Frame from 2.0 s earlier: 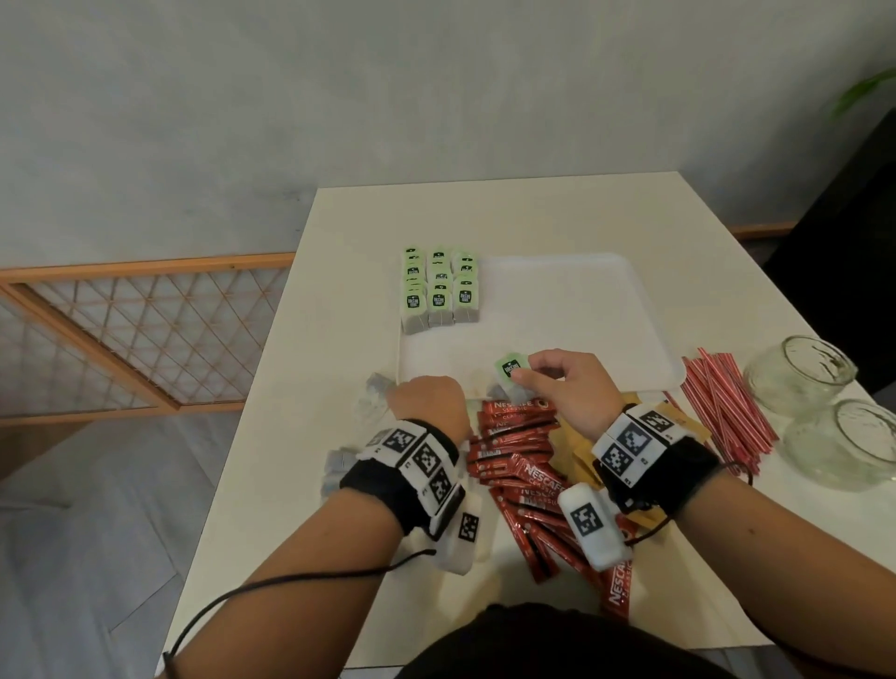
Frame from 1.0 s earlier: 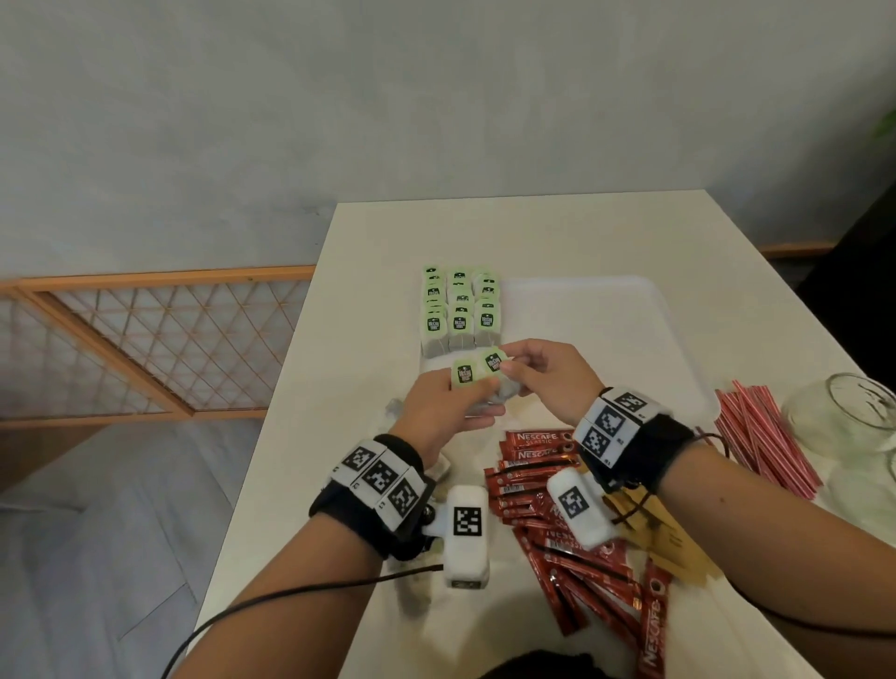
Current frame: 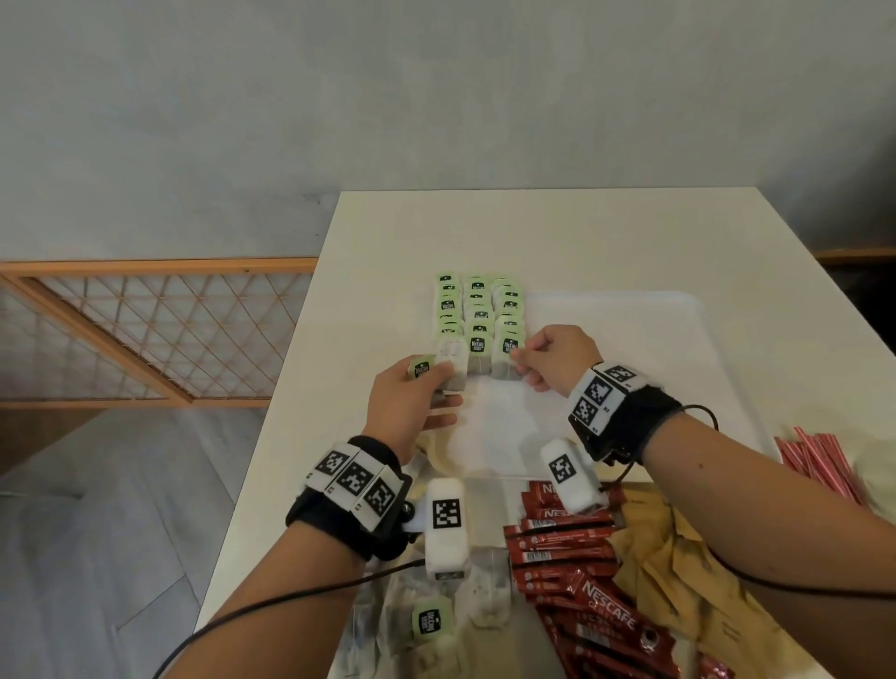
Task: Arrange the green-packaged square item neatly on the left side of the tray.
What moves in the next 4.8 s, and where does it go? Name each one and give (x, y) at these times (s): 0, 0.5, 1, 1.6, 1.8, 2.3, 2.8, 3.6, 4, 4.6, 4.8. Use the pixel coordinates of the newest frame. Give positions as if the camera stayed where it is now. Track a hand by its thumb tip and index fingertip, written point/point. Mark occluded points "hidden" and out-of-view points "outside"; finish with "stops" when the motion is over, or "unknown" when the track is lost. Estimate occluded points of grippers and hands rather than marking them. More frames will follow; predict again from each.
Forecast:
green-tagged tea bag: (421, 368) (457, 366) (473, 373) (427, 372) (424, 372) (460, 383) (457, 379) (445, 364) stops
green-tagged tea bag: (451, 361) (494, 372) (496, 376) (481, 377) (479, 362) (474, 354) hidden hidden hidden hidden hidden
left hand: (449, 364)/(450, 366) (482, 365)/(478, 363) (495, 368)/(496, 376) (443, 373)/(443, 376) (431, 383)/(442, 369) (474, 390)/(480, 398) (469, 375)/(469, 392) (444, 368)/(426, 348) (443, 385)/(451, 372) (382, 514)/(392, 473) (368, 637)/(386, 519)
right hand: (511, 351)/(525, 352) (508, 361)/(520, 361) (498, 360)/(510, 363) (490, 356)/(490, 357) (483, 344)/(485, 344) (466, 384)/(471, 374) (492, 356)/(489, 360) (525, 361)/(534, 358) (517, 364)/(529, 361) (518, 487)/(526, 481) (527, 516)/(534, 511)

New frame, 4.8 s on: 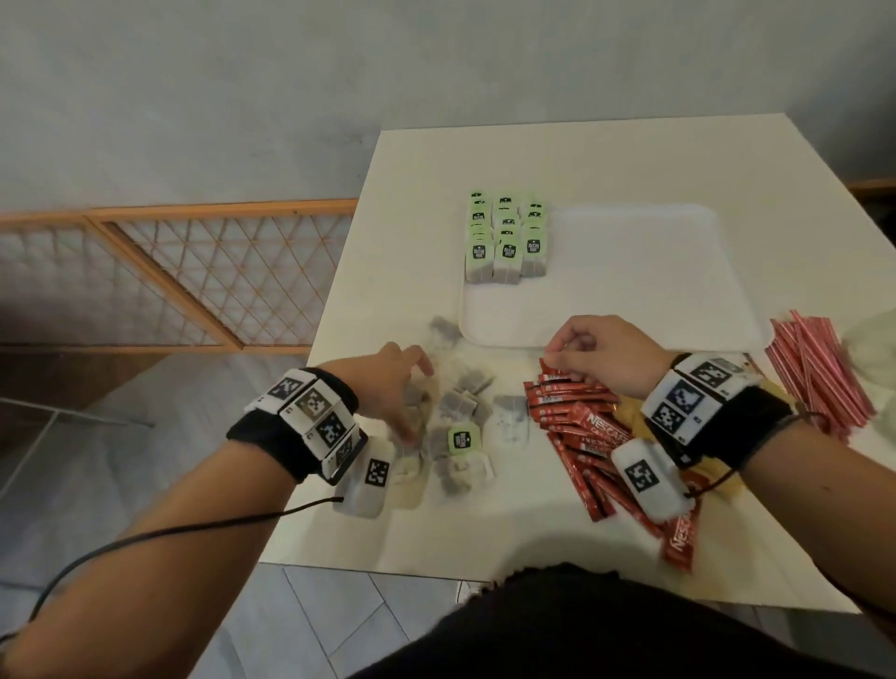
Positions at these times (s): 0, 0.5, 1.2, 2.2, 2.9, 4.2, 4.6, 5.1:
green-tagged tea bag: hidden (422, 359) (561, 350) (544, 295) (537, 262) (537, 242) stops
green-tagged tea bag: hidden hidden hidden hidden (488, 289) (532, 259) (531, 294) (507, 265)
green-tagged tea bag: hidden hidden hidden hidden hidden hidden (508, 276) (459, 271)
left hand: (415, 448)/(427, 375) (440, 395)/(425, 366) (570, 381)/(563, 351) (550, 301)/(551, 307) (491, 269)/(504, 277) (547, 270)/(538, 283) (522, 288)/(517, 300) (473, 263)/(476, 273)
right hand: (543, 360)/(549, 357) (547, 354)/(554, 342) (555, 366)/(552, 358) (569, 294)/(551, 291) (535, 251)/(536, 251) (548, 240)/(553, 261) (540, 278)/(539, 283) (514, 249)/(516, 253)

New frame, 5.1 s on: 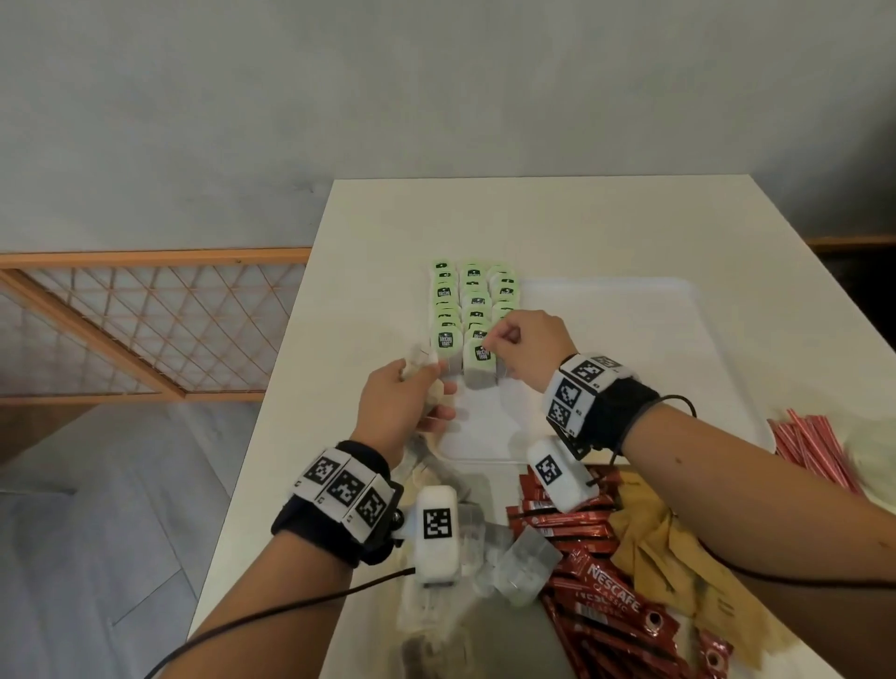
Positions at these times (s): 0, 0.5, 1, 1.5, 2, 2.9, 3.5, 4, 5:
green-tagged tea bag: (423, 371) (469, 365) (510, 375) (497, 392) (456, 379) hidden hidden (444, 345) (444, 345)
green-tagged tea bag: hidden hidden hidden hidden (402, 367) (494, 354) (507, 353) (486, 357) (483, 373)
green-tagged tea bag: hidden hidden hidden hidden hidden (505, 362) (518, 355) (529, 380) (516, 382)
left hand: (440, 363)/(444, 371) (490, 375)/(494, 375) (500, 388)/(505, 377) (489, 390)/(499, 396) (393, 348)/(400, 338) (494, 353)/(476, 342) (506, 342)/(513, 342) (457, 376)/(478, 367) (456, 493)/(470, 472)
right hand: (486, 338)/(489, 344) (476, 348)/(479, 350) (521, 356)/(530, 369) (497, 373)/(506, 382) (460, 360)/(464, 370) (502, 349)/(524, 364) (540, 333)/(541, 307) (543, 368)/(540, 368) (528, 580)/(509, 538)

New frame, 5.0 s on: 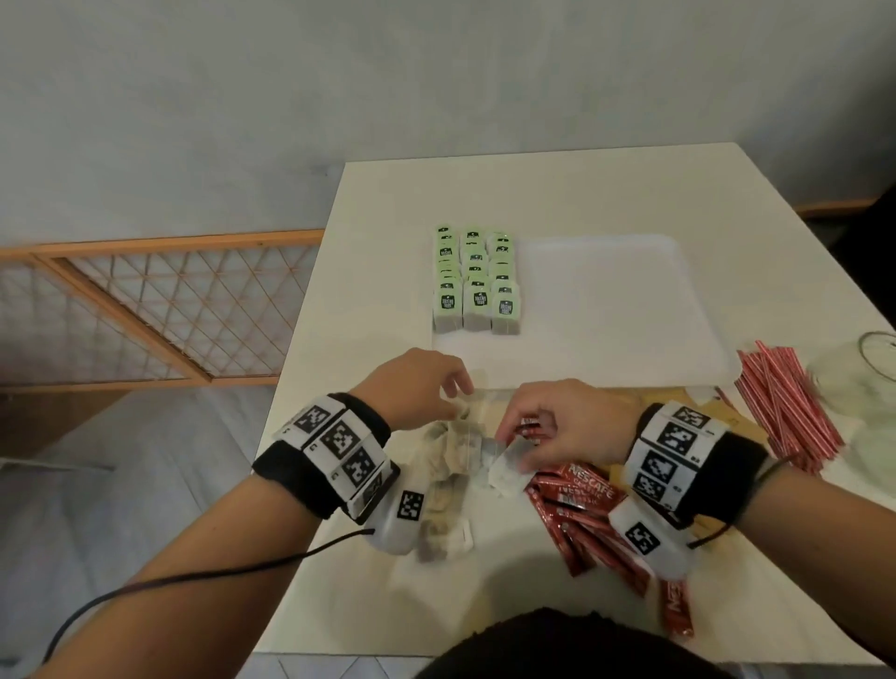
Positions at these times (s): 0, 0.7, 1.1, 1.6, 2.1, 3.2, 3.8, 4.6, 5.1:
green-tagged tea bag: (511, 466) (555, 426) (564, 413) (584, 421) (553, 448) (534, 434) (549, 424) (533, 392) (544, 386)
green-tagged tea bag: hidden (484, 385) (537, 392) hidden hidden hidden hidden hidden hidden
green-tagged tea bag: hidden hidden hidden (493, 445) (507, 412) (527, 399) hidden hidden hidden
green-tagged tea bag: hidden (412, 387) (412, 387) (412, 387) (412, 387) (412, 387) (419, 373) (484, 371) (505, 372)
left hand: (456, 406)/(468, 391) (492, 387)/(473, 378) (544, 398)/(536, 400) (497, 464)/(495, 421) (492, 392)/(492, 394) (530, 402)/(513, 410) (411, 389)/(427, 355) (505, 365)/(507, 378) (538, 377)/(541, 369)
right hand: (515, 467)/(500, 438) (558, 426)/(563, 419) (576, 408)/(575, 411) (601, 412)/(608, 382) (566, 441)/(559, 431) (546, 423)/(543, 419) (557, 410)/(555, 382) (541, 380)/(531, 361) (545, 366)/(550, 331)

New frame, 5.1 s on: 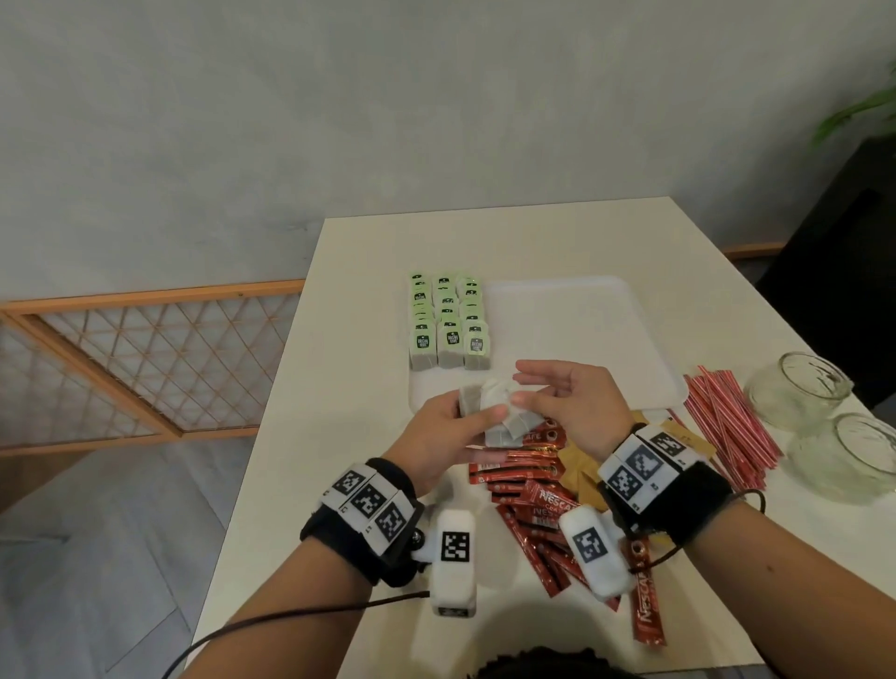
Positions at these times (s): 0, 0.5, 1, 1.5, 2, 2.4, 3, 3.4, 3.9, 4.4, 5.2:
green-tagged tea bag: (512, 414) (498, 395) (490, 379) (460, 377) (448, 353) (448, 345) stops
green-tagged tea bag: hidden hidden hidden hidden hidden (455, 362) (459, 376) (451, 391) (423, 362) (424, 359) (424, 353)
green-tagged tea bag: hidden hidden hidden hidden hidden hidden hidden hidden hidden (421, 358) (472, 375)
left hand: (506, 406)/(509, 399) (502, 396)/(496, 388) (488, 383)/(492, 383) (412, 357)/(417, 360) (416, 367)/(430, 366) (441, 360)/(445, 356) (455, 375)/(460, 371) (422, 379)/(429, 379) (381, 360)/(382, 369) (423, 367)/(427, 371) (473, 367)/(481, 379)
right hand: (512, 396)/(515, 364) (511, 381)/(519, 384) (503, 363)/(494, 353) (464, 365)/(462, 362) (450, 336)/(452, 328) (459, 347)/(466, 352) (471, 348)/(456, 361) (456, 370)/(452, 372) (424, 345)/(421, 348) (425, 349)/(426, 345) (483, 354)/(473, 368)

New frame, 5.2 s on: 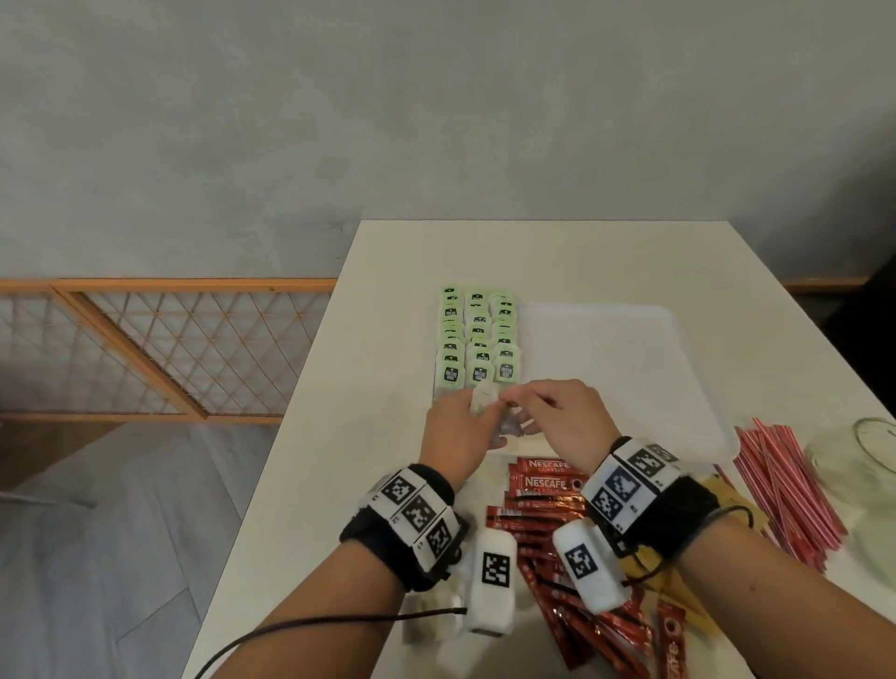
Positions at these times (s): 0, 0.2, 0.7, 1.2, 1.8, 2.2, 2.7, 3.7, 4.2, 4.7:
green-tagged tea bag: (501, 413) (516, 413) (509, 391) (502, 378) stops
green-tagged tea bag: hidden hidden (449, 400) (471, 396) (511, 399) (500, 405) (487, 419) hidden hidden hidden
green-tagged tea bag: hidden hidden hidden hidden (467, 392) (457, 393) (446, 395) (468, 385) (456, 386) (448, 387)
left hand: (502, 400)/(509, 413) (507, 407)/(518, 407) (453, 391)/(463, 392) (473, 391)/(482, 390) (473, 391)/(473, 417) (502, 397)/(503, 427) (441, 382)/(457, 400) (460, 369)/(459, 368) (453, 380)/(454, 384) (443, 381)/(441, 372)
right hand: (514, 388)/(501, 401) (517, 401)/(515, 398) (510, 388)/(514, 388) (495, 365)/(496, 364) (519, 383)/(530, 393) (516, 385)/(511, 396) (492, 404)/(496, 405) (489, 373)/(497, 380) (490, 368)/(492, 373) (518, 385)/(521, 384)

